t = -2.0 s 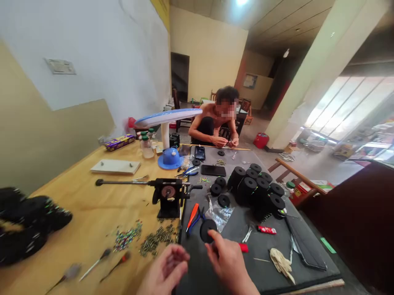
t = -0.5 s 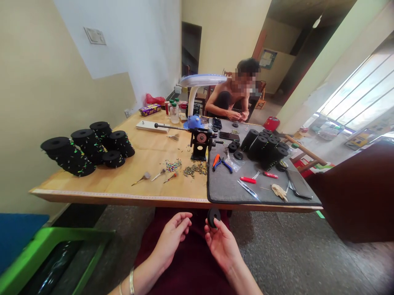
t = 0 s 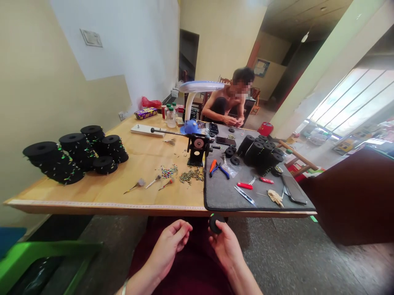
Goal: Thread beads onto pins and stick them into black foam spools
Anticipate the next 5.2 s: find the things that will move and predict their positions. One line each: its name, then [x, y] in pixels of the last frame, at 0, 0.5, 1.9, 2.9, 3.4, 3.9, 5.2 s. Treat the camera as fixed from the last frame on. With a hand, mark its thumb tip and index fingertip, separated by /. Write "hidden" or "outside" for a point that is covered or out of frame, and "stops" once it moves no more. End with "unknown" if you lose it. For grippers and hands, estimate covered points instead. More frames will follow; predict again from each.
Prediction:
black foam spool: [215, 224] [230, 193] stops
orange-headed bead pin: [168, 183] [168, 183] [170, 186] [175, 243] [175, 240] [170, 236] [175, 243]
left hand: [190, 223]/[190, 230] [130, 230]/[131, 229] [169, 192]/[174, 187] [184, 245]/[176, 248] [184, 244]/[179, 243] [180, 238]/[177, 242] [179, 243]/[180, 247]
right hand: [216, 221]/[216, 219] [232, 191]/[234, 190] [194, 222]/[195, 228] [180, 240]/[184, 245] [182, 238]/[186, 243] [185, 242]/[189, 247] [182, 238]/[185, 243]

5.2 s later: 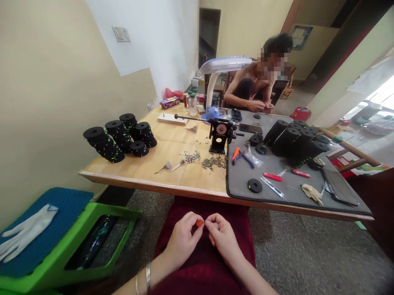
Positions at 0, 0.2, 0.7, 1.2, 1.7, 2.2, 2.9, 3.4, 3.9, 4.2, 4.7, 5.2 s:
orange-headed bead pin: [199, 223] [200, 224] [192, 226] [184, 211] [189, 220] [189, 214] [196, 174] [197, 170] stops
gray-headed bead pin with white stem: [180, 163] [180, 163] [180, 163] [180, 163] [180, 163] [180, 163] [180, 163] [183, 161] [190, 191] [201, 222] [204, 224] [200, 221]
left hand: [203, 224]/[204, 228] [203, 224]/[204, 228] [203, 223]/[205, 227] [191, 209]/[193, 209] [205, 221]/[203, 225] [205, 214]/[203, 220] [195, 182]/[200, 175] [182, 165]/[184, 159] [193, 193]/[191, 192] [208, 223]/[204, 225] [211, 224]/[203, 228] [208, 222]/[203, 224]
right hand: [205, 219]/[208, 224] [207, 220]/[210, 225] [205, 222]/[209, 227] [206, 224]/[210, 229] [209, 220]/[211, 226] [212, 224]/[209, 219] [212, 212]/[216, 219] [215, 211]/[217, 218] [216, 215]/[217, 221] [207, 218]/[211, 225] stops

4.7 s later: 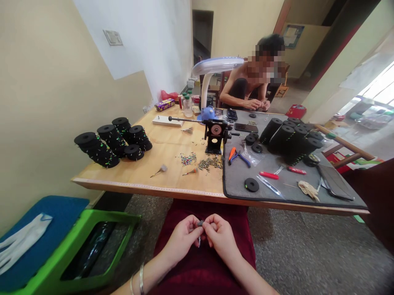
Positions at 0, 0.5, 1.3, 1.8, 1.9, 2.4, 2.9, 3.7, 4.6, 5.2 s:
gray-headed bead pin with white stem: [200, 226] [196, 223] [195, 222] [196, 225] [196, 225] [197, 225] [195, 227] [190, 219] [190, 218] [196, 198]
left hand: [207, 226]/[200, 230] [205, 224]/[200, 227] [203, 223]/[198, 226] [203, 224]/[199, 228] [204, 225]/[199, 229] [204, 227]/[201, 227] [201, 231]/[201, 231] [199, 217]/[199, 220] [204, 216]/[202, 222] [206, 197]/[206, 201]
right hand: [202, 221]/[206, 227] [204, 220]/[207, 227] [201, 224]/[205, 233] [202, 222]/[206, 229] [202, 221]/[205, 227] [208, 216]/[212, 225] [206, 218]/[211, 226] [206, 233]/[208, 235] [206, 225]/[208, 230] [211, 213]/[215, 220]

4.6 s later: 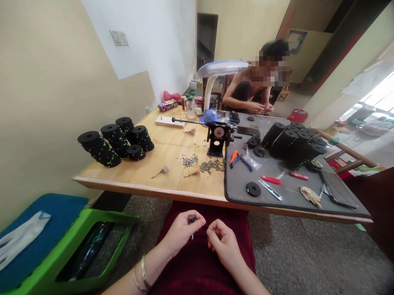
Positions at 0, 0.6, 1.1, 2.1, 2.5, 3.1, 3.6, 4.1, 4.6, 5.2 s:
gray-headed bead pin with white stem: [191, 221] [197, 201] hidden hidden hidden [191, 223] stops
left hand: [206, 220]/[204, 226] [208, 200]/[207, 204] [208, 176]/[209, 180] [210, 173]/[210, 177] [209, 172]/[211, 176] [204, 221]/[199, 222] stops
right hand: [207, 229]/[209, 234] [212, 217]/[217, 224] [221, 216]/[223, 224] [220, 217]/[222, 225] [221, 217]/[223, 225] [205, 227]/[209, 235] [206, 231]/[208, 236] stops

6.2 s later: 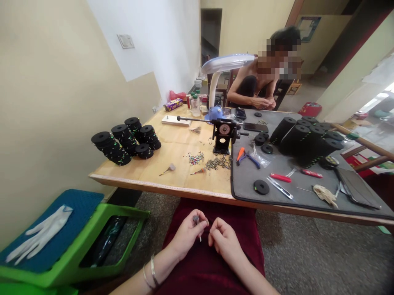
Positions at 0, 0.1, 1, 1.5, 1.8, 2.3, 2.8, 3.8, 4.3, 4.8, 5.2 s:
gray-headed bead pin with white stem: [196, 221] [195, 223] [194, 225] [196, 227] [196, 228] [193, 220] [176, 214] [202, 223] [210, 222] stops
left hand: [209, 222]/[204, 222] [208, 223]/[203, 223] [207, 225]/[203, 226] [204, 227]/[203, 225] [204, 228]/[206, 220] [206, 214]/[202, 222] [189, 205]/[184, 215] [216, 221]/[214, 229] [211, 223]/[208, 223] [214, 224]/[209, 228] [214, 224]/[210, 228]
right hand: [212, 231]/[213, 235] [212, 232]/[214, 236] [210, 235]/[212, 238] [206, 227]/[210, 235] [208, 227]/[211, 236] [212, 229]/[211, 236] [239, 219]/[235, 221] [214, 228]/[212, 225] [216, 218]/[219, 226] stops

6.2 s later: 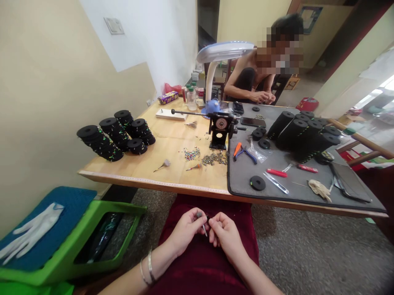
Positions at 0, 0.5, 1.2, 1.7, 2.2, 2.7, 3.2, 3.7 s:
gray-headed bead pin with white stem: [201, 217] [201, 217] [204, 221] [198, 220] [195, 211] [190, 217] [194, 213] [197, 213]
left hand: [209, 217]/[205, 221] [209, 217]/[205, 221] [212, 224]/[208, 226] [210, 221]/[209, 224] [199, 209]/[202, 211] [203, 215]/[202, 218] [209, 212]/[207, 217] [208, 213]/[209, 218]
right hand: [209, 216]/[212, 226] [208, 216]/[211, 224] [214, 212]/[216, 219] [210, 215]/[213, 221] [210, 230]/[213, 232] [212, 219]/[215, 225] [210, 223]/[211, 230] [207, 213]/[208, 215]

